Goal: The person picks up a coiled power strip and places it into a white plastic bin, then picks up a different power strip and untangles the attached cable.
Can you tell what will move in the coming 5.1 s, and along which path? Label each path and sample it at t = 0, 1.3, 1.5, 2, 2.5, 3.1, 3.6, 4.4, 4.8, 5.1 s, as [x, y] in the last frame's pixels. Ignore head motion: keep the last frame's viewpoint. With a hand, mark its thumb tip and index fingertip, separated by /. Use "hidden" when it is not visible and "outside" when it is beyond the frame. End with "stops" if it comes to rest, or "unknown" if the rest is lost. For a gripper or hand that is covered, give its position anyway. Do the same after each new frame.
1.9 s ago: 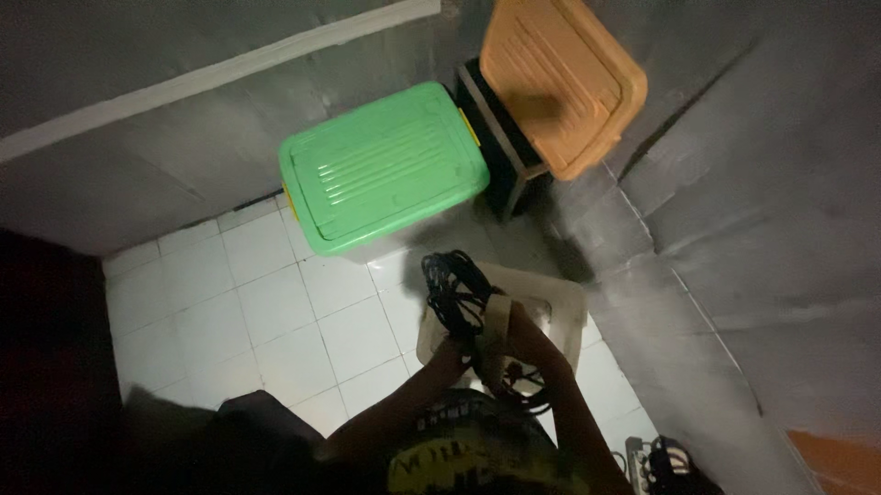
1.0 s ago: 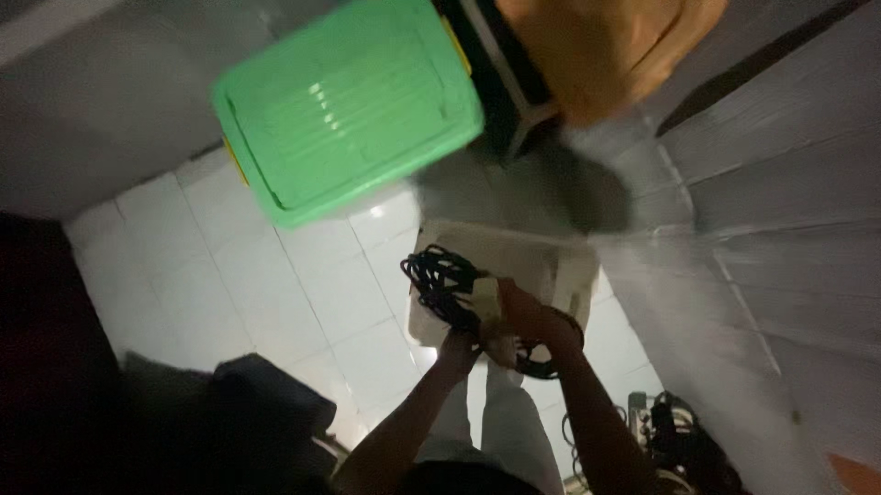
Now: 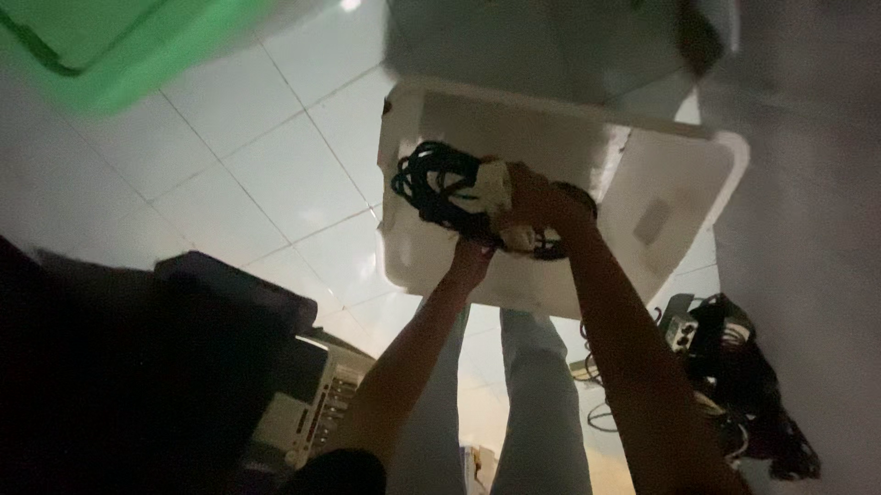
power strip with coiled black cable: [491, 201] [519, 177] [523, 174] [523, 170] [517, 175] [512, 166] [475, 170] stops
left hand: [490, 231]/[493, 228] [516, 215]/[509, 212] [513, 203]/[504, 191] [514, 202]/[506, 178] [497, 220]/[495, 185] [494, 216]/[493, 185] [502, 213]/[497, 170] unknown
right hand: [501, 205]/[517, 156] [494, 185]/[507, 157] [494, 199]/[504, 173] [516, 205]/[539, 184] [504, 211]/[533, 186] [502, 210]/[526, 181] [508, 199]/[538, 162] outside unknown

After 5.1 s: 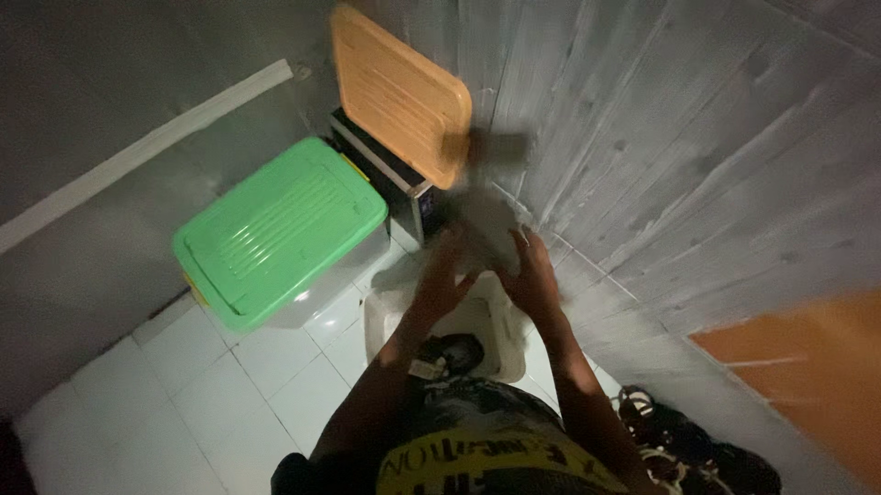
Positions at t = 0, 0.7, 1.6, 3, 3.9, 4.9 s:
left hand: [478, 271]/[462, 233] [464, 314]/[467, 279] outside outside outside outside
right hand: [494, 264]/[513, 230] [479, 302]/[505, 276] outside outside outside outside

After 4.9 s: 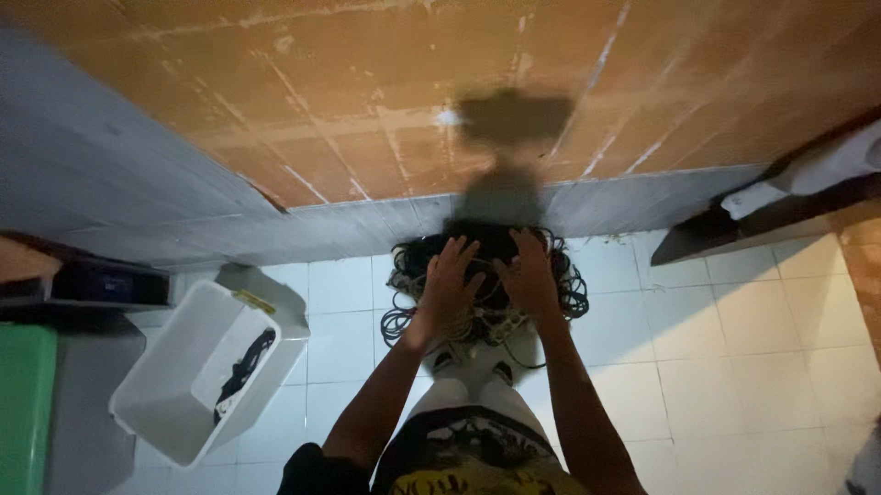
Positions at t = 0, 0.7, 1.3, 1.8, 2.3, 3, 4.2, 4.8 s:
cream power strip with red end and beige cable: [361, 386] [361, 386] [361, 386] [469, 341] [467, 342] [470, 352] [420, 402] [379, 403]
left hand: [481, 277]/[475, 243] [476, 293]/[471, 269] [475, 328]/[475, 315] [484, 356]/[478, 344] [482, 363]/[468, 349] [476, 360]/[460, 348] [432, 415]/[415, 388] [376, 419]/[364, 389]
right hand: [498, 264]/[515, 235] [499, 282]/[511, 257] [496, 327]/[502, 311] [483, 345]/[485, 331] [474, 350]/[477, 336] [476, 369]/[483, 353] [432, 409]/[435, 373] [398, 408]/[404, 366]

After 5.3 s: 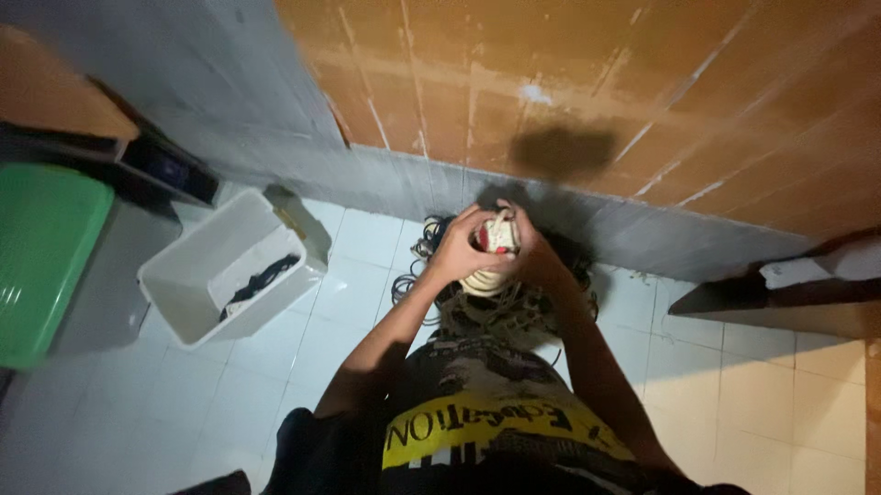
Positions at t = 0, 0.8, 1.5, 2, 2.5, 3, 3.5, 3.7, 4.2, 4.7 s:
cream power strip with red end and beige cable: [493, 250] [484, 278] [449, 291] [440, 281] [447, 288] [407, 295] [438, 292] [435, 270] [452, 279] [464, 331]
left hand: [507, 259]/[494, 221] [479, 286]/[465, 242] [422, 264]/[453, 262] [393, 265]/[448, 259] [430, 281]/[457, 273] [372, 284]/[426, 274] [410, 268]/[457, 288] [410, 269]/[446, 291] [430, 284]/[414, 270] [462, 328]/[448, 315]
right hand: [486, 266]/[503, 207] [486, 287]/[501, 252] [471, 293]/[470, 254] [466, 268]/[463, 254] [472, 269]/[469, 253] [490, 258]/[487, 240] [456, 300]/[444, 249] [439, 300]/[442, 242] [459, 312]/[481, 266] [475, 339]/[467, 290]

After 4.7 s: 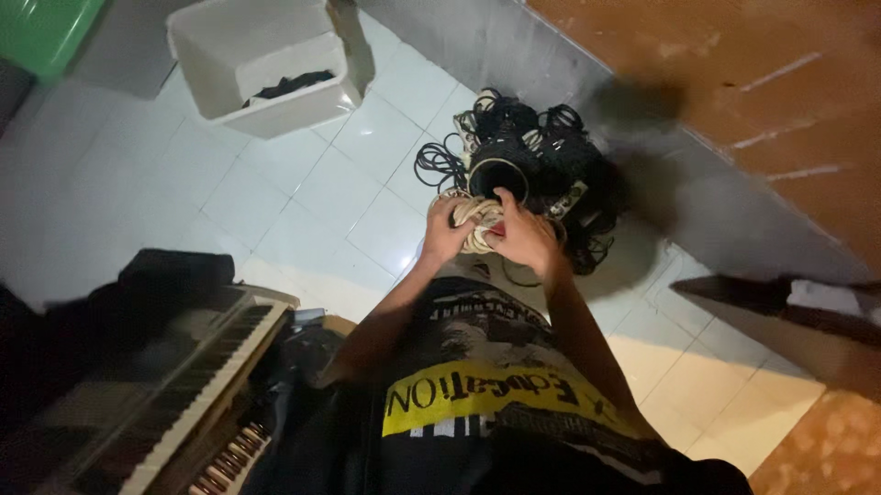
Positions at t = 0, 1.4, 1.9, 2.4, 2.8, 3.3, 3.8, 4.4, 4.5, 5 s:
cream power strip with red end and beige cable: [478, 223] [295, 293] [261, 248] [244, 147] [248, 102] [274, 35] [259, 9] [261, 1] outside [311, 49]
left hand: [475, 220]/[467, 200] [268, 279]/[270, 288] [227, 229]/[223, 229] [190, 113]/[188, 120] [185, 43]/[194, 47] outside outside [275, 7]/[297, 31] [276, 11]/[293, 33] outside
right hand: [485, 236]/[501, 182] [280, 302]/[287, 273] [261, 260]/[264, 247] [245, 161]/[263, 131] [268, 106]/[295, 91] [265, 42]/[304, 50] [253, 78]/[280, 64] [213, 46]/outside [219, 45]/[267, 0] [284, 86]/[323, 70]

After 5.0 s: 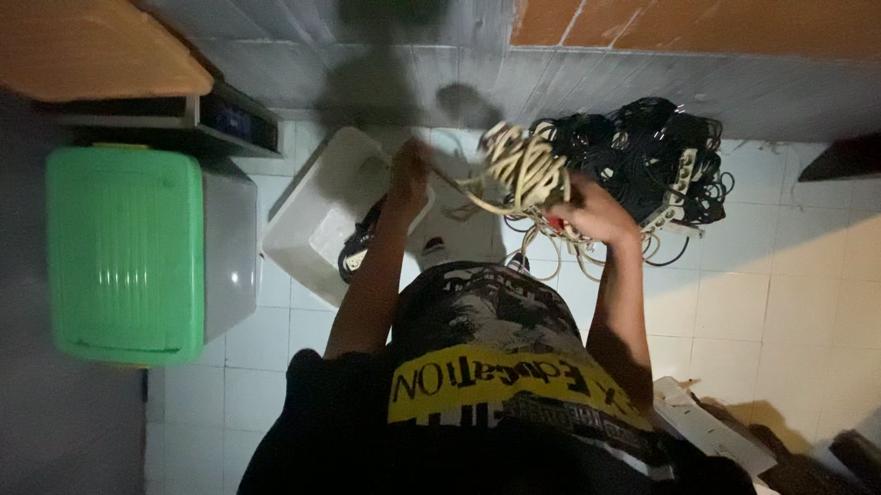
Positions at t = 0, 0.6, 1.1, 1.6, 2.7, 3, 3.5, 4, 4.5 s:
cream power strip with red end and beige cable: [527, 172] [496, 198] [500, 230] [519, 180] [502, 203] [510, 226] [550, 170] [540, 202] [529, 202]
left hand: [418, 145]/[421, 158] [513, 196]/[513, 207] [457, 159]/[468, 165] [484, 254]/[506, 207] [472, 205]/[473, 207] [482, 185]/[484, 181] [456, 208]/[453, 199] [496, 194]/[502, 173] [503, 186]/[508, 176]
right hand: [547, 213]/[551, 181] [552, 232]/[521, 206] [534, 247]/[530, 211] [568, 217]/[551, 185] [552, 217]/[537, 194] [556, 226]/[555, 202] [600, 189]/[590, 177] [564, 196]/[583, 210] [556, 202]/[554, 190]

